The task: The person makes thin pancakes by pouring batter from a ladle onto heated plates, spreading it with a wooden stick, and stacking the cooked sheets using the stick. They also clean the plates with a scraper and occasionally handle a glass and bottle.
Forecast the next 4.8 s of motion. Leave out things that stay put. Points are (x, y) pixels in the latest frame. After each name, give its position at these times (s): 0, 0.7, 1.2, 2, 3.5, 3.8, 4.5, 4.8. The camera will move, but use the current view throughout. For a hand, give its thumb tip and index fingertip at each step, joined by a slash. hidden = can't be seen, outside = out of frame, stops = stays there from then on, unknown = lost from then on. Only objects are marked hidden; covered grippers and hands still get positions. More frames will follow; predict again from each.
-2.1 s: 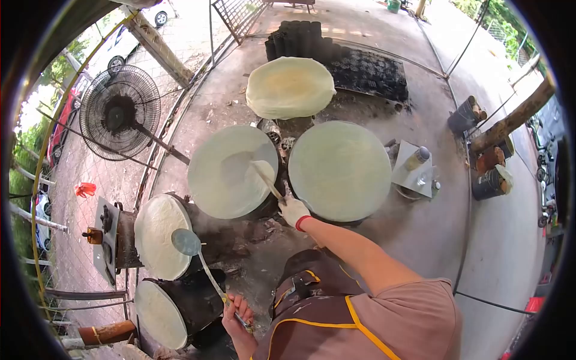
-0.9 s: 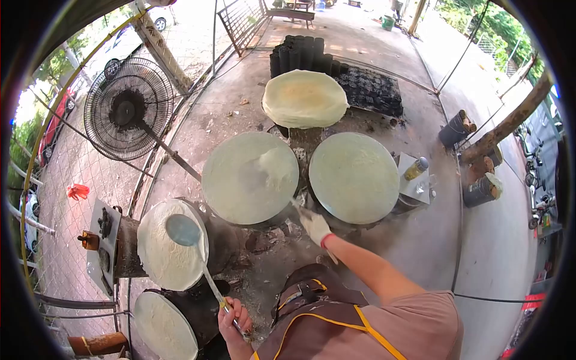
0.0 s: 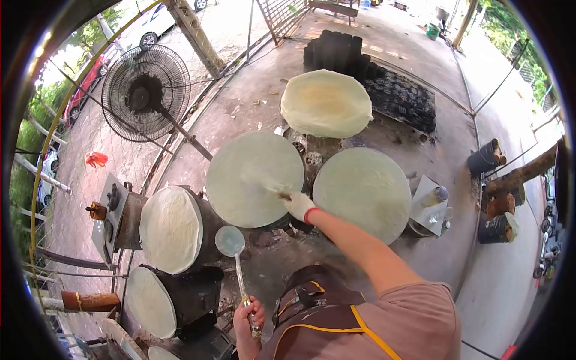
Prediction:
long-handled metal ladle: (239, 267) (234, 241) (219, 243) (429, 285) (463, 286) (478, 285) (493, 275) (496, 276)
flat wooden spreading stick: (282, 194) (298, 220) (295, 231) (446, 253) (477, 277) (495, 274) (504, 270) (507, 270)
clear drinking glass: (434, 218) (434, 218) (434, 218) (434, 218) (476, 226) (530, 247) hidden hidden
left hand: (249, 304)/(251, 298) (250, 267)/(249, 270) (232, 279)/(233, 280) (429, 294)/(426, 299) (483, 235)/(487, 215) (534, 257)/(547, 236) unknown
right hand: (283, 199)/(282, 193) (306, 225)/(301, 223) (292, 233)/(293, 228) (433, 270)/(432, 263) (463, 283)/(463, 282) (478, 283)/(478, 281) (484, 283)/(485, 281) (487, 283)/(485, 281)

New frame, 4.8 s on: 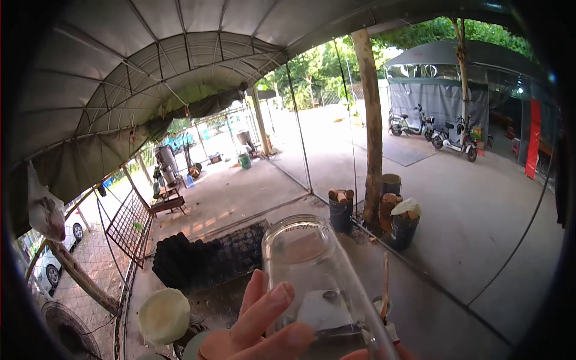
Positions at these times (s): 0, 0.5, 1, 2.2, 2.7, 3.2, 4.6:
long-handled metal ladle: (379, 309) hidden hidden (372, 341) (368, 335) (364, 327) hidden
flat wooden spreading stick: (386, 288) (381, 285) (379, 286) (384, 320) (379, 316) (368, 304) hidden
clear drinking glass: (320, 288) (328, 288) (338, 273) (319, 317) (318, 310) stops
right hand: (374, 325)/(372, 325) (370, 325)/(368, 324) (369, 325)/(368, 324) (370, 344)/(370, 343) (365, 340)/(365, 339) (361, 331)/(361, 330) unknown

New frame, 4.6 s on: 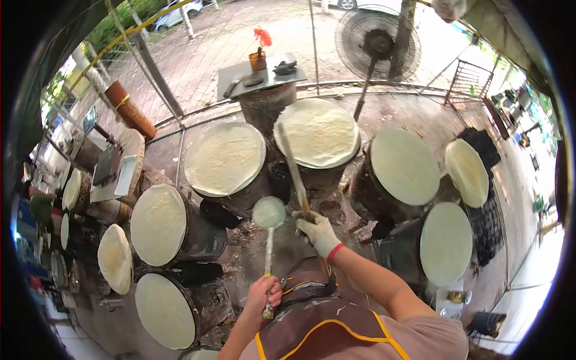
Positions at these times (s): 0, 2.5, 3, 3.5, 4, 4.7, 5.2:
long-handled metal ladle: (269, 243) hidden (369, 151) (370, 158) (278, 274) outside outside
flat wooden spreading stick: (297, 182) hidden (465, 168) (462, 168) (361, 171) outside outside
thin round pancake: (316, 133) hidden (477, 168) (467, 171) stops

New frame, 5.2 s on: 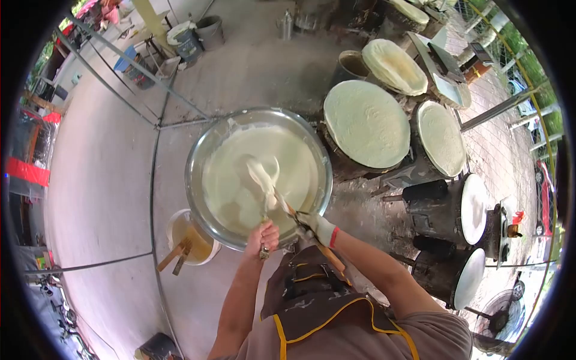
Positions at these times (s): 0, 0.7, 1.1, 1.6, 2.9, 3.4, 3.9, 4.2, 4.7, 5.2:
long-handled metal ladle: (265, 202) (294, 169) (453, 258) (488, 302) (487, 271) (489, 262) (491, 250) (492, 244) (489, 247) (475, 266)
flat wooden spreading stick: (295, 217) (354, 178) (440, 254) (457, 311) (467, 295) (472, 297) (479, 285) (477, 287) (478, 283) (474, 302)
left hand: (267, 220)/(262, 231) (293, 217)/(288, 231) (438, 270)/(437, 275) (479, 306)/(479, 305) (483, 263)/(485, 262) (486, 249)/(489, 251) (485, 245)/(487, 244) (483, 250)/(482, 248) (480, 258)/(480, 256) (467, 275)/(469, 270)
right hand: (298, 215)/(295, 222) (368, 200)/(354, 188) (436, 277)/(438, 265) (446, 326)/(448, 321) (468, 296)/(465, 296) (473, 295)/(471, 294) (476, 290)/(474, 289) (474, 294)/(472, 293) (476, 293)/(473, 291) (472, 305)/(469, 306)

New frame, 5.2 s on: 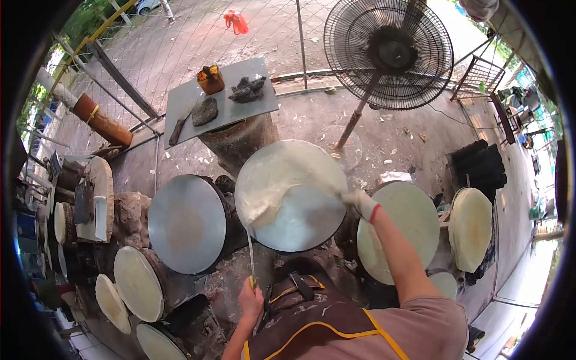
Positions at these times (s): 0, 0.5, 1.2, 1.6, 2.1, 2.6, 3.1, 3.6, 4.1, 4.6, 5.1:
long-handled metal ladle: (249, 245) (262, 262) (218, 265) (147, 291) (164, 302) (214, 314) (260, 308) (255, 299) (268, 294) (271, 300) (280, 255)
flat wooden spreading stick: (331, 187) (306, 214) (280, 256) (246, 259) (275, 266) (315, 261) (318, 277) (324, 244) (325, 229) (334, 208) (301, 250)
left hand: (257, 287)/(251, 279) (267, 305)/(259, 294) (224, 310)/(222, 302) (169, 327)/(169, 320) (184, 337)/(183, 329) (229, 347)/(232, 340) (270, 346)/(273, 338) (255, 335)/(259, 328) (265, 324)/(268, 320) (275, 313)/(271, 319) (290, 275)/(287, 277)
right hand: (336, 200)/(337, 204) (319, 218)/(315, 219) (282, 275)/(280, 270) (246, 268)/(251, 266) (273, 275)/(276, 272) (313, 276)/(315, 272) (328, 286)/(328, 280) (328, 255)/(329, 243) (327, 239)/(327, 230) (334, 221)/(334, 216) (312, 264)/(308, 258)

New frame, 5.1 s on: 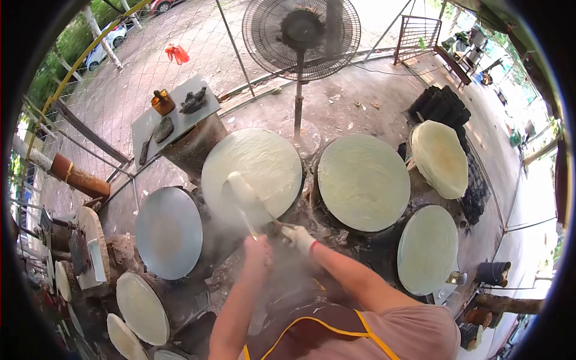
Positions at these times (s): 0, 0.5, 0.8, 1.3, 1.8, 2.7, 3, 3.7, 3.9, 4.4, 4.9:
long-handled metal ladle: (245, 219) (215, 242) (150, 231) (153, 221) (138, 230) (138, 262) (133, 270) (135, 312) (143, 322) (153, 322) (158, 324)
flat wooden spreading stick: (270, 219) (279, 219) (232, 217) (183, 222) (176, 223) (155, 238) (147, 236) (159, 241) (173, 230) (159, 204) (179, 242)
left hand: (260, 237)/(258, 239) (220, 269)/(223, 267) (175, 265)/(174, 260) (161, 245)/(157, 241) (146, 255)/(140, 249) (147, 296)/(139, 283) (150, 301)/(141, 293) (157, 322)/(156, 320) (166, 330)/(163, 327) (176, 330)/(174, 327) (183, 337)/(180, 332)
right hand: (284, 228)/(280, 226) (280, 226)/(276, 220) (243, 230)/(242, 225) (191, 237)/(193, 228) (178, 234)/(182, 229) (163, 241)/(166, 238) (158, 238)/(162, 236) (167, 230)/(173, 234) (176, 219)/(180, 221) (166, 210)/(170, 212) (186, 233)/(190, 234)

